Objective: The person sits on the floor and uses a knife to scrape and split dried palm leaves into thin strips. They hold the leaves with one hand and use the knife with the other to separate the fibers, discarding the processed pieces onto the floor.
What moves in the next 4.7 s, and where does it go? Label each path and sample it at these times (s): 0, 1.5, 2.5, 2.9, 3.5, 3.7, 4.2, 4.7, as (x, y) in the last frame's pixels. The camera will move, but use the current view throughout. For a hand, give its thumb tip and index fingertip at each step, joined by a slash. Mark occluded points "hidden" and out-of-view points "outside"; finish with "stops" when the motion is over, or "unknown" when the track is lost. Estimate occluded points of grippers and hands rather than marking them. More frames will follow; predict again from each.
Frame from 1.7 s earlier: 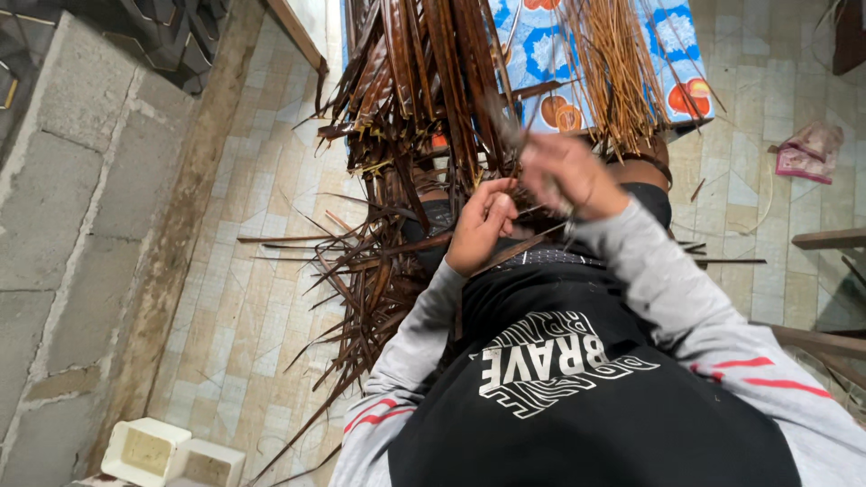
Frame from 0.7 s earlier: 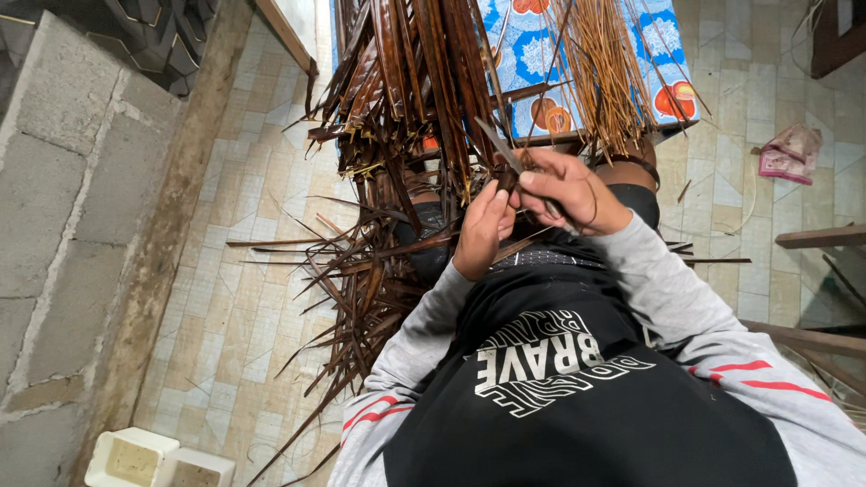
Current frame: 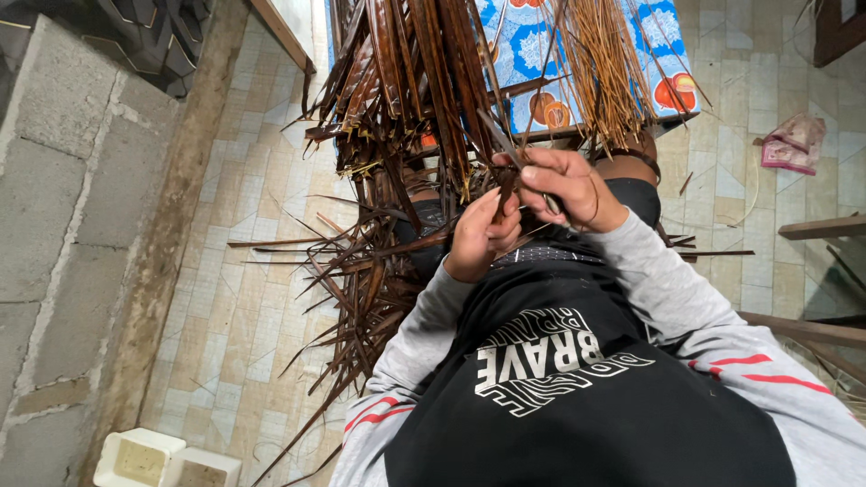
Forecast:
knife: (518, 160) (561, 112) (541, 155) (573, 121) (552, 145) (573, 120) (558, 121) (556, 123)
dried palm leaf: (517, 157) (557, 123) (533, 146) (555, 144) (552, 139) (551, 142) (548, 148) (549, 157)
left hand: (501, 196)/(512, 211) (493, 215)/(497, 218) (492, 223)/(497, 227) (500, 236)/(513, 251) (520, 194)/(536, 188) (508, 219)/(518, 217) (510, 208)/(517, 197) (494, 212)/(501, 207)
right hand: (526, 171)/(501, 164) (563, 123)/(535, 105) (542, 154)/(517, 142) (571, 121)/(543, 101) (557, 155)/(546, 132) (574, 123)/(546, 105) (560, 137)/(538, 108) (555, 140)/(535, 117)

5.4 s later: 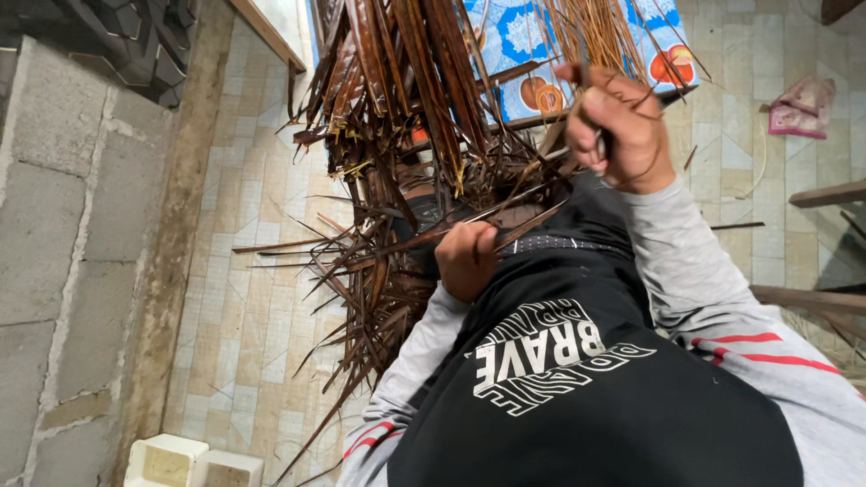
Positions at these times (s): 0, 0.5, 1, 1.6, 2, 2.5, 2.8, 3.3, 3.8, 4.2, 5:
knife: (587, 92) (631, 49) (501, 160) (510, 195) (516, 166) (511, 135) (536, 145) (536, 63) (533, 98) (511, 124) (511, 164)
dried palm leaf: (548, 160) (573, 159) (498, 192) (507, 199) (513, 192) (520, 176) (511, 169) (508, 144) (515, 156) (509, 160) (526, 141)
left hand: (488, 230)/(490, 232) (467, 224)/(473, 227) (471, 189)/(480, 176) (500, 203)/(507, 197) (504, 208)/(509, 203) (504, 211)/(508, 202) (490, 205)/(496, 196) (501, 211)/(508, 202) (511, 217)/(514, 212) (506, 209)/(508, 188) (498, 196)/(500, 176)
right hand: (585, 96)/(556, 72) (632, 47)/(608, 29) (509, 178)/(492, 135) (498, 212)/(487, 169) (515, 183)/(494, 156) (516, 156)/(496, 128) (526, 171)/(513, 129) (536, 81)/(509, 58) (529, 120)/(503, 96) (526, 145)/(493, 129) (511, 186)/(486, 154)

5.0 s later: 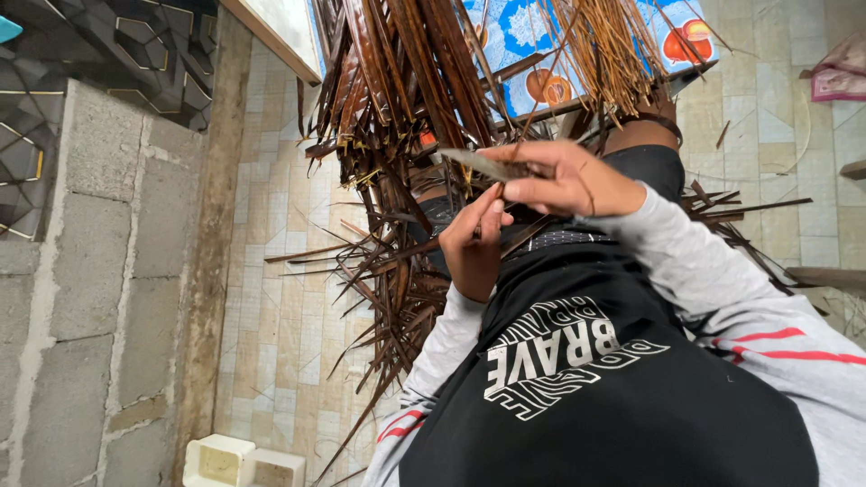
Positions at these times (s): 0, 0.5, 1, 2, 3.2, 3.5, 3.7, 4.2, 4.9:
knife: (503, 170) (500, 182) (497, 163) (530, 157) (512, 168) (511, 136) (512, 132) (517, 130) (491, 183)
dried palm leaf: (518, 146) (501, 144) (483, 172) (497, 171) (512, 150) (509, 162) (508, 160) (497, 149) (497, 143)
left hand: (496, 201)/(496, 181) (494, 200)/(498, 186) (452, 178)/(449, 168) (503, 222)/(518, 218) (509, 202)/(510, 190) (506, 214)/(509, 201) (501, 211)/(504, 199) (486, 211)/(484, 198) (489, 201)/(483, 191)
right hand: (503, 193)/(479, 161) (512, 199)/(476, 165) (523, 175)/(497, 181) (532, 158)/(504, 147) (516, 188)/(498, 162) (522, 154)/(510, 92) (517, 150)/(501, 102) (517, 107)/(534, 149) (490, 198)/(470, 142)

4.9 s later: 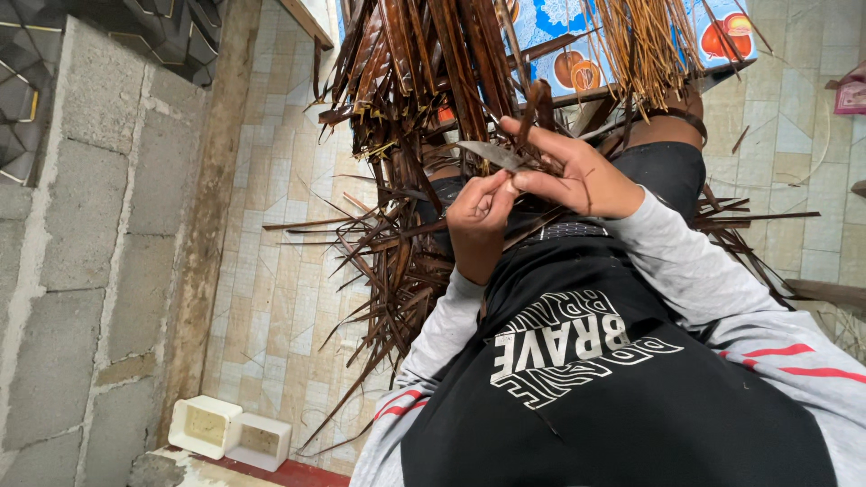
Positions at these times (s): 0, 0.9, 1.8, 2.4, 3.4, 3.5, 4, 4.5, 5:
knife: (518, 164) (565, 76) (543, 128) (546, 109) (591, 87) (555, 133) (529, 147) (540, 133) (489, 135)
dried palm leaf: (528, 122) (517, 127) (529, 141) (534, 133) (528, 126) (525, 127) (511, 117) (516, 108) (492, 58)
left hand: (511, 183)/(506, 172) (505, 198)/(510, 191) (515, 190)/(510, 177) (515, 194)/(518, 184) (512, 195)/(513, 191) (512, 186)/(510, 177) (494, 177)/(496, 163) (502, 133)/(500, 120) (475, 118)/(474, 136)
right hand: (515, 179)/(501, 118) (559, 68)/(538, 104) (538, 137)/(516, 128) (545, 114)/(523, 107) (583, 79)/(552, 64) (552, 133)/(521, 124) (530, 169)/(516, 140) (526, 162)/(522, 110) (564, 150)/(563, 80)

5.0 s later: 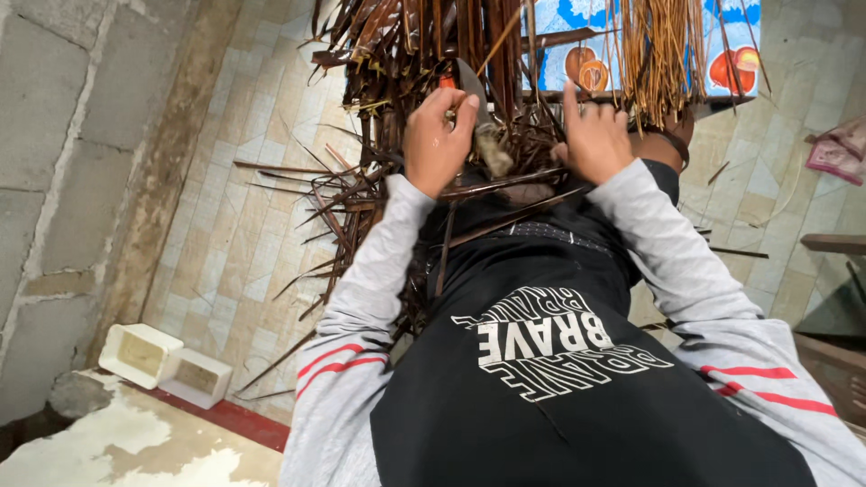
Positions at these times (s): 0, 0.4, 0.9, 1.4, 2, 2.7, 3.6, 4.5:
knife: (483, 119) (497, 124) (467, 138) (423, 106) (515, 114) (564, 117) (564, 109) (523, 126)
dried palm leaf: (503, 38) (527, 39) (668, 7) hidden hidden hidden hidden hidden
dried palm leaf: (532, 43) (532, 43) (532, 43) (532, 43) (532, 43) (523, 24) outside outside
left hand: (473, 98)/(468, 116) (492, 114)/(486, 123) (466, 128)/(462, 137) (401, 78)/(407, 87) (493, 95)/(495, 101) (526, 78)/(528, 44) (529, 90)/(527, 74) (502, 172)/(512, 163)
right hand: (554, 151)/(569, 79) (535, 92)/(533, 72) (688, 7)/outside (664, 27)/(658, 38) (574, 90)/(578, 105) (573, 123)/(567, 112) (578, 121)/(572, 107) (528, 143)/(524, 116)

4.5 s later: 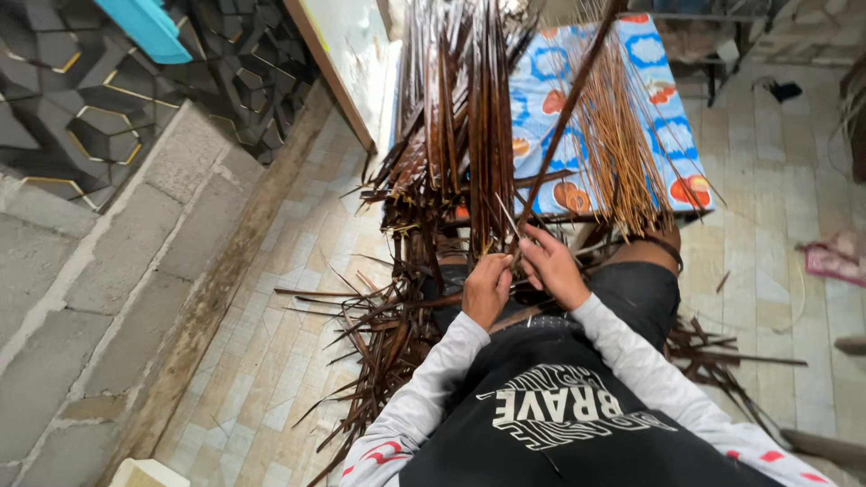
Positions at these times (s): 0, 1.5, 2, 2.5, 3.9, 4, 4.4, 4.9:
knife: (518, 230) (533, 231) (526, 233) (520, 248) (560, 232) (541, 265) (591, 217) (583, 220)
dried palm leaf: (571, 101) (589, 121) (577, 127) (555, 163) (589, 171) (590, 174) (609, 174) (601, 167)
left hand: (506, 266)/(514, 258) (504, 264)/(514, 265) (508, 264)/(510, 259) (512, 248)/(521, 259) (523, 258)/(534, 260) (527, 253)/(542, 251) (524, 268)/(536, 263) (521, 275)/(529, 274)
right hand: (524, 241)/(518, 223) (535, 239)/(530, 220) (534, 245)/(529, 220) (523, 256)/(513, 228) (566, 252)/(554, 212) (547, 277)/(527, 232) (596, 222)/(581, 204) (589, 234)/(580, 203)

